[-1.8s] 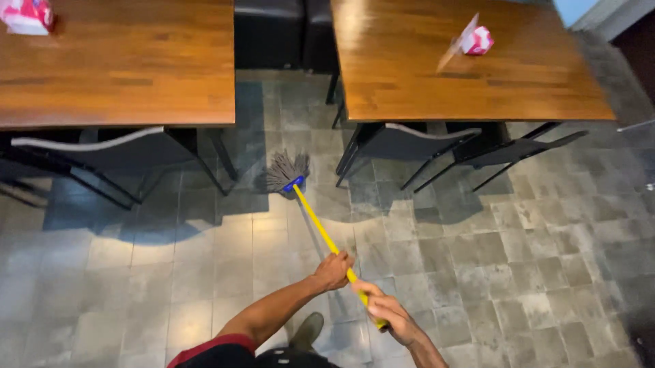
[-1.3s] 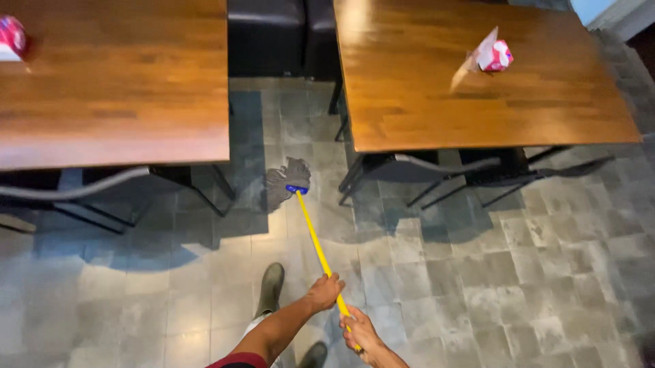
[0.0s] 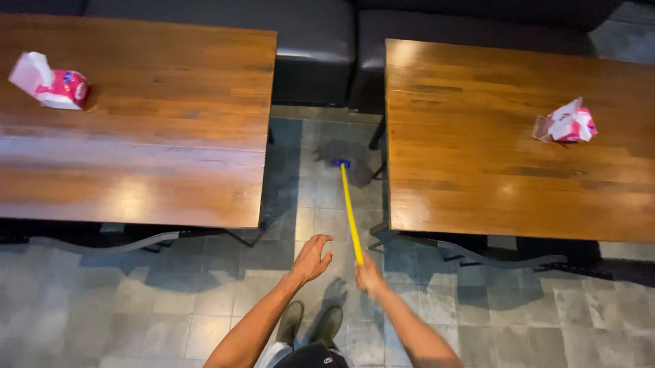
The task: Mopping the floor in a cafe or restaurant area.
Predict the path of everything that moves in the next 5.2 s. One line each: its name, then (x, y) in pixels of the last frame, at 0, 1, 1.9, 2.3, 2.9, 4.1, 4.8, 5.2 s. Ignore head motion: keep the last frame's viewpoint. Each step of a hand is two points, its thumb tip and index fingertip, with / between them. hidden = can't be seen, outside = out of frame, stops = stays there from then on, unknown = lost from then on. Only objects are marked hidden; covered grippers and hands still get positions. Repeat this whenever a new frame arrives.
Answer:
yellow-handled string mop: (349, 208) (328, 234) (326, 265) (311, 240) (339, 239) (350, 251) (319, 251) (309, 245)
left hand: (332, 255)/(332, 239) (317, 233)/(316, 218) (331, 270)/(329, 255) (317, 268)/(316, 251) (338, 256)/(340, 241) (349, 289)/(349, 272) (322, 308)/(322, 291) (313, 300)/(314, 283)
right hand: (356, 264)/(355, 255) (358, 310)/(355, 291) outside/(376, 345) (343, 306)/(335, 293) (359, 334)/(362, 318) (373, 339)/(372, 322) (344, 312)/(337, 304) (338, 319)/(337, 299)

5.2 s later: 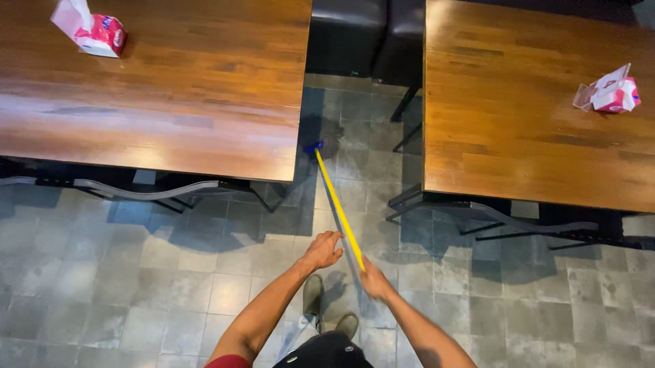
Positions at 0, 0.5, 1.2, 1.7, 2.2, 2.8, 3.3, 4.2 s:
yellow-handled string mop: (336, 201) (351, 254) (394, 185) (394, 271) (348, 213) (345, 288) (382, 293) (270, 315)
left hand: (341, 251)/(341, 236) (355, 248)/(357, 233) (392, 250)/(393, 235) (400, 261)/(400, 246) (360, 259)/(357, 242) (365, 325)/(371, 309) (410, 307)/(410, 302) (315, 309)/(312, 304)
right hand: (363, 272)/(361, 254) (389, 333)/(389, 317) (405, 247)/(399, 236) (439, 340)/(431, 319) (372, 257)/(364, 248) outside/(401, 356) outside (341, 366)/(346, 365)

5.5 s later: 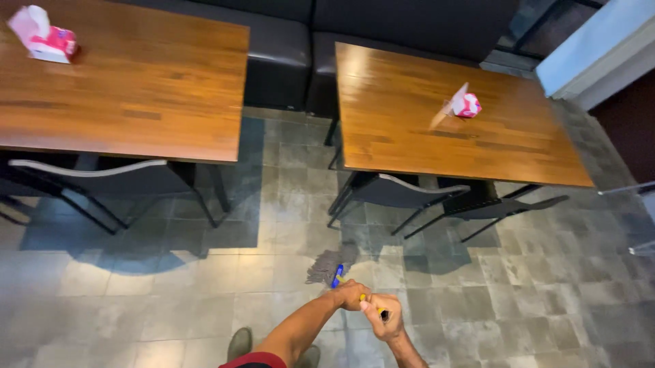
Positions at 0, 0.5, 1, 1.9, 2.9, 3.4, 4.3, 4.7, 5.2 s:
yellow-handled string mop: (345, 284) (197, 289) (171, 301) (323, 283) (260, 290) (360, 282) (141, 308) (267, 311) (365, 333)
left hand: (366, 308)/(366, 301) (236, 294)/(233, 291) (227, 302)/(225, 295) (332, 303)/(334, 298) (304, 296)/(302, 293) (373, 303)/(379, 297) (196, 306)/(196, 303) (306, 318)/(303, 315) (384, 356)/(381, 350)
right hand: (364, 303)/(376, 316) (238, 291)/(255, 300) (240, 305)/(254, 315) (321, 298)/(334, 308) (324, 287)/(334, 297) (369, 286)/(378, 299) (207, 313)/(223, 317) (329, 328)/(344, 336) (406, 365)/outside

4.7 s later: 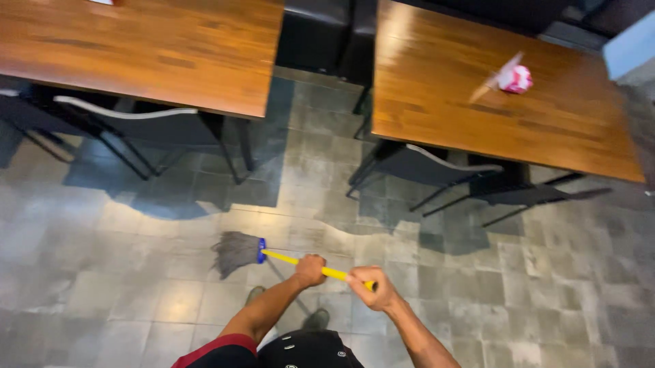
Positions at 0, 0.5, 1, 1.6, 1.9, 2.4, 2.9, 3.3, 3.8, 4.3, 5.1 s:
yellow-handled string mop: (290, 260) (381, 291) (235, 272) (213, 282) (334, 282) (374, 289) (215, 268) (149, 279) (327, 295) (382, 315) (176, 298)
left hand: (324, 272)/(321, 269) (396, 315)/(393, 310) (271, 278)/(268, 275) (256, 281)/(255, 275) (360, 298)/(359, 294) (384, 314)/(382, 309) (244, 271)/(245, 268) (211, 267)/(207, 262) (363, 311)/(356, 304) (398, 341)/(393, 331) (229, 298)/(226, 293)
right hand: (349, 279)/(363, 287) (421, 320)/(430, 338) (277, 287)/(294, 297) (281, 296)/(292, 307) (397, 328)/(407, 341) (417, 333)/(426, 349) (241, 277)/(255, 287) (205, 274)/(216, 283) (391, 343)/(410, 355) (422, 358)/outside (227, 335)/(237, 342)

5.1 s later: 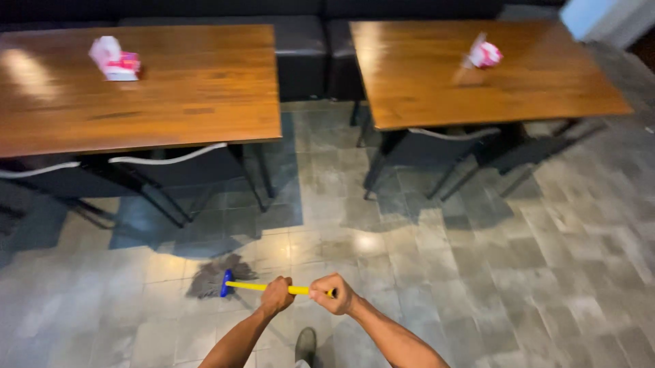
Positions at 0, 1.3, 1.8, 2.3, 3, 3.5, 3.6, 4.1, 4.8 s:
yellow-handled string mop: (258, 287) outside (418, 365) outside outside outside outside outside outside
left hand: (296, 290)/(291, 287) outside (397, 348)/(397, 338) outside outside outside outside outside outside
right hand: (314, 293)/(322, 299) outside outside outside outside outside outside outside outside

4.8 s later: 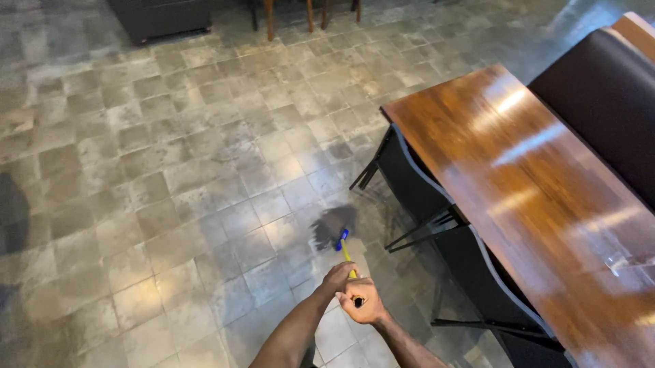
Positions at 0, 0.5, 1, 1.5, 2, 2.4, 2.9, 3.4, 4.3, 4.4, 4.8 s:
yellow-handled string mop: (347, 258) (216, 358) outside outside outside outside outside outside outside outside outside
left hand: (360, 280)/(358, 273) (258, 355)/(254, 349) outside (319, 351)/(310, 350) outside outside outside outside outside outside outside
right hand: (339, 294)/(357, 301) outside outside outside outside outside outside outside outside outside outside

